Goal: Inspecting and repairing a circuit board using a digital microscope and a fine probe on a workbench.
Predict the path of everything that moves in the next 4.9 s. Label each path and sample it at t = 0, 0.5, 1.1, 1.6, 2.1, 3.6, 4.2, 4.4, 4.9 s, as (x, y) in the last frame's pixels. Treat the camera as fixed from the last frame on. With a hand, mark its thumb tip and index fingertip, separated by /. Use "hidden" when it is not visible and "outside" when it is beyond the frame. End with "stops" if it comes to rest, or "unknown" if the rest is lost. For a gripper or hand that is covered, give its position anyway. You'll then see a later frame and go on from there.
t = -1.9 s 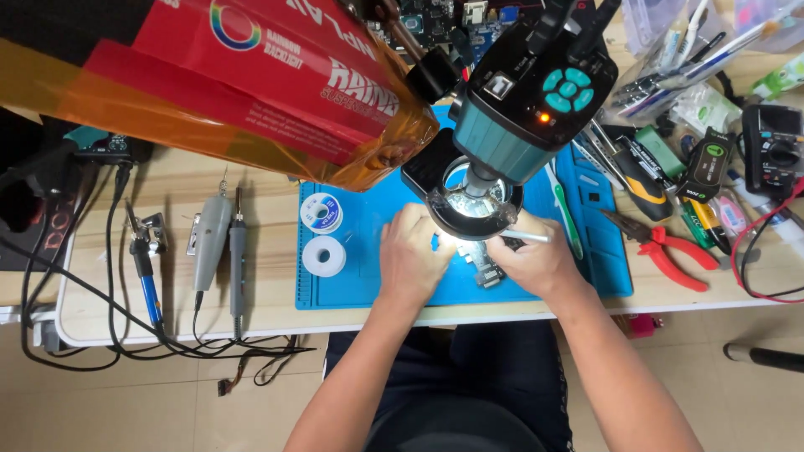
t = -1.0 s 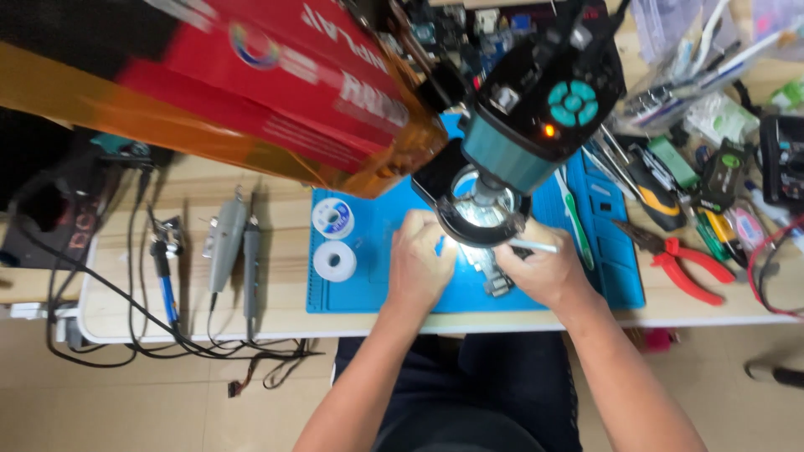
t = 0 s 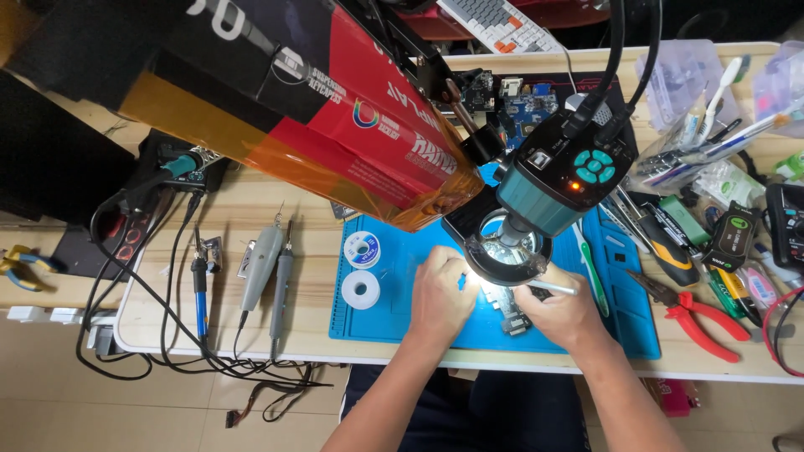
silver craft knife: (548, 286) (550, 285) (553, 285) (574, 298) (655, 325) (630, 293) (600, 249) (591, 272) (591, 272)
black circuit board: (509, 296) (509, 296) (510, 296) (517, 294) (525, 290) stops
left hand: (468, 277)/(466, 280) (468, 275)/(466, 278) (468, 275)/(467, 278) (468, 276)/(465, 279) (467, 276)/(460, 284) (483, 274)/(475, 290) (479, 278)/(471, 283) (483, 274)/(476, 274) (479, 268)/(477, 253)
right hand: (522, 282)/(522, 291) (523, 282)/(521, 284) (522, 283)/(521, 279) (535, 284)/(535, 278) (624, 311)/(619, 310) (625, 298)/(602, 280) (605, 265)/(588, 253) (627, 233)/(627, 221) (626, 218)/(625, 206)

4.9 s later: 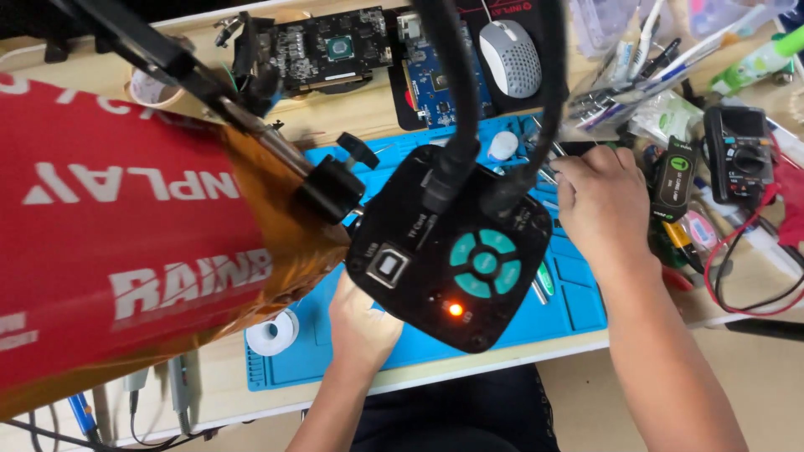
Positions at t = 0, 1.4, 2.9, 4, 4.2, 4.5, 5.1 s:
metal tweezers: hidden hidden (580, 216) (563, 213) stops
left hand: (402, 280)/(397, 263) (388, 289)/(373, 318) (392, 292)/(376, 321) (388, 294)/(377, 316) stops
right hand: (560, 180)/(557, 167) (562, 203)/(568, 198) (594, 240)/(590, 220) (558, 296)/(560, 290) (524, 305)/(527, 297) (521, 297)/(521, 285) (525, 284)/(532, 270)

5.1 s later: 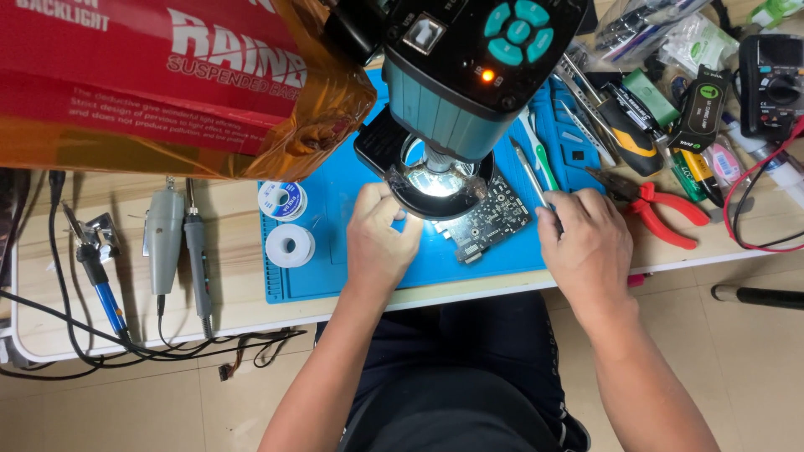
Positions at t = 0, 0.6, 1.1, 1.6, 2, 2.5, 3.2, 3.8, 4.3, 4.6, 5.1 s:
silver craft knife: (533, 178) (533, 178) (533, 178) (545, 176) (542, 198) (530, 211) (516, 203) (512, 213) (512, 199) (519, 204) (510, 201)
left hand: (407, 211)/(401, 228) (414, 211)/(405, 226) (415, 209)/(405, 226) (420, 206)/(409, 219) (421, 209)/(416, 205) (421, 207)/(418, 206) (420, 207)/(419, 190) stops
right hand: (544, 209)/(552, 197) (546, 204)/(551, 197) (545, 204)/(551, 198) (550, 207)/(563, 196) (544, 199)/(517, 187) (528, 201)/(502, 171) (487, 226)/(494, 188) (492, 223)/(496, 180) (509, 186)/(497, 169) (492, 195)/(493, 196) (488, 197)/(494, 210)

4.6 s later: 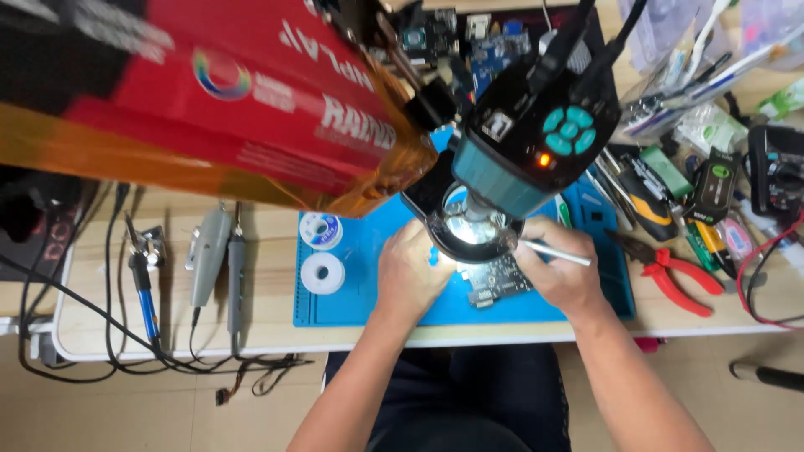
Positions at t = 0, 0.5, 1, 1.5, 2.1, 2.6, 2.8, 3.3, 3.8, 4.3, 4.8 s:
silver craft knife: (553, 252) (541, 247) (543, 250) (538, 245) (540, 235) (533, 242) stops
right hand: (516, 243)/(517, 244) (512, 245)/(517, 257) (510, 245)/(507, 252) (497, 238)/(503, 248) (482, 223)/(500, 238) (476, 233)/(495, 245) (473, 232)/(492, 243) (468, 236)/(484, 237) stops

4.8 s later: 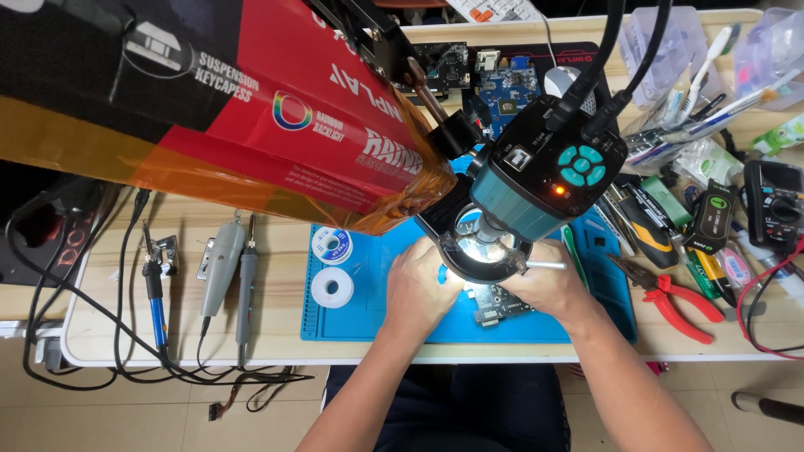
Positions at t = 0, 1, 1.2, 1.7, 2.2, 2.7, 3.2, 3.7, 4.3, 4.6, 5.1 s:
left hand: (450, 272)/(453, 262) (447, 275)/(440, 283) (451, 275)/(444, 281) (443, 273)/(447, 272) (453, 267)/(452, 265) (450, 269)/(449, 270) (441, 270)/(447, 267) (447, 274)/(453, 267) (440, 271)/(449, 263) (439, 269)/(451, 257) (443, 273)/(453, 256)

